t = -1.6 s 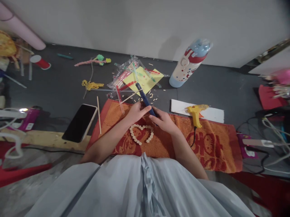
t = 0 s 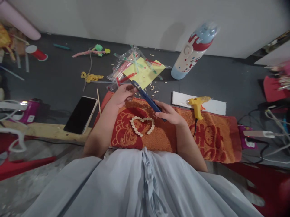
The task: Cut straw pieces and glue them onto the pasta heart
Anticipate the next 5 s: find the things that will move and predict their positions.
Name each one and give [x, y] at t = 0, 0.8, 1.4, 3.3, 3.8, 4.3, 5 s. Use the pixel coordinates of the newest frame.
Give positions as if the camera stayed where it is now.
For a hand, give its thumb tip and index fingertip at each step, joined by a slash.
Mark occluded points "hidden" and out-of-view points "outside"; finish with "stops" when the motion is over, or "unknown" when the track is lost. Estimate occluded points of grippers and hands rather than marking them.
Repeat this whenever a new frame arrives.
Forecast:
left hand: [140, 90]/[133, 92] [139, 87]/[136, 90] [140, 89]/[136, 91] [141, 88]/[139, 89] stops

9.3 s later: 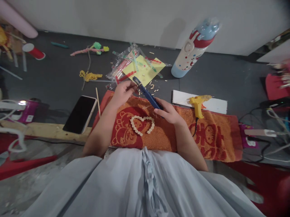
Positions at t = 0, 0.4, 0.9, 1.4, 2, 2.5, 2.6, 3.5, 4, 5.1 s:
blue cutting pliers: [147, 94] [147, 95] [147, 95] [147, 96] [147, 94] [148, 93] [148, 93] [147, 93] [147, 94] [177, 83]
left hand: [137, 88]/[137, 89] [136, 87]/[137, 90] [137, 88]/[137, 92] [137, 90]/[135, 96] [139, 86]/[137, 90] [140, 86]/[136, 91] [140, 86]/[136, 92] [138, 86]/[137, 89] [139, 87]/[136, 92] [130, 89]/[129, 89]
right hand: [154, 110]/[151, 99] [153, 110]/[151, 100] [154, 109]/[150, 103] [155, 109]/[151, 108] [154, 109]/[152, 100] [155, 112]/[153, 97] [155, 112]/[153, 97] [154, 109]/[152, 99] [155, 108]/[151, 102] [180, 89]/[173, 96]

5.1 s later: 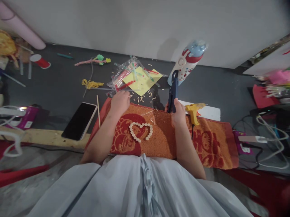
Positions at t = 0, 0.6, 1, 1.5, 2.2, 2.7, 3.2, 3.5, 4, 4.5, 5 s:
blue cutting pliers: [173, 92] [173, 91] [172, 94] [170, 98] [169, 98] [150, 83] [121, 75] [119, 77] [119, 77] [122, 76] [122, 76]

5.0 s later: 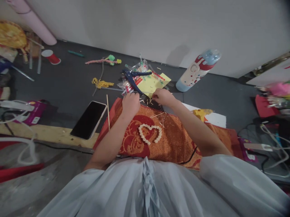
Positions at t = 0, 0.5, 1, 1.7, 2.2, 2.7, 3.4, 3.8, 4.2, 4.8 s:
yellow hot glue gun: [202, 114] [202, 114] [202, 114] [202, 114] [203, 113] [219, 113] [187, 110] [183, 111] stops
small cut straw piece: [152, 98] [154, 99] [159, 106] [160, 109] [160, 109] [160, 106] [158, 101] stops
left hand: [138, 98]/[138, 98] [154, 100]/[154, 103] [162, 107]/[159, 108] [163, 110]/[159, 110] [162, 110]/[159, 111] [163, 107]/[159, 108] [162, 102]/[156, 103] stops
right hand: [154, 98]/[153, 99] [156, 98]/[154, 99] [160, 107]/[158, 105] [187, 112]/[187, 110] [200, 117]/[203, 120] [219, 117]/[209, 114] [184, 116]/[175, 118] [179, 118]/[173, 123] stops

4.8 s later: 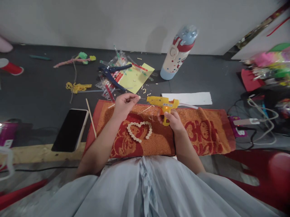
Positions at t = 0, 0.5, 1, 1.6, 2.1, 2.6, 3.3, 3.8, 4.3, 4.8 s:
yellow hot glue gun: [164, 105] [164, 105] [169, 105] [181, 102] stops
small cut straw piece: [140, 97] [140, 97] [137, 95] [140, 99] [133, 95] [134, 95] [143, 99] stops
small cut straw piece: hidden hidden hidden hidden hidden [149, 94] [147, 101] [146, 99] stops
left hand: [141, 98]/[139, 98] [141, 98]/[139, 98] [140, 96]/[136, 97] [142, 100]/[138, 100] [136, 95]/[133, 96] [137, 96]/[133, 97] [145, 100]/[144, 100] stops
right hand: [164, 112]/[161, 118] [164, 113]/[160, 119] [168, 113]/[165, 118] [180, 108]/[186, 104] [160, 96]/[159, 97] [152, 93]/[150, 95] [150, 103]/[149, 99] [148, 101]/[156, 98] [145, 99]/[156, 97] [145, 99]/[157, 97]

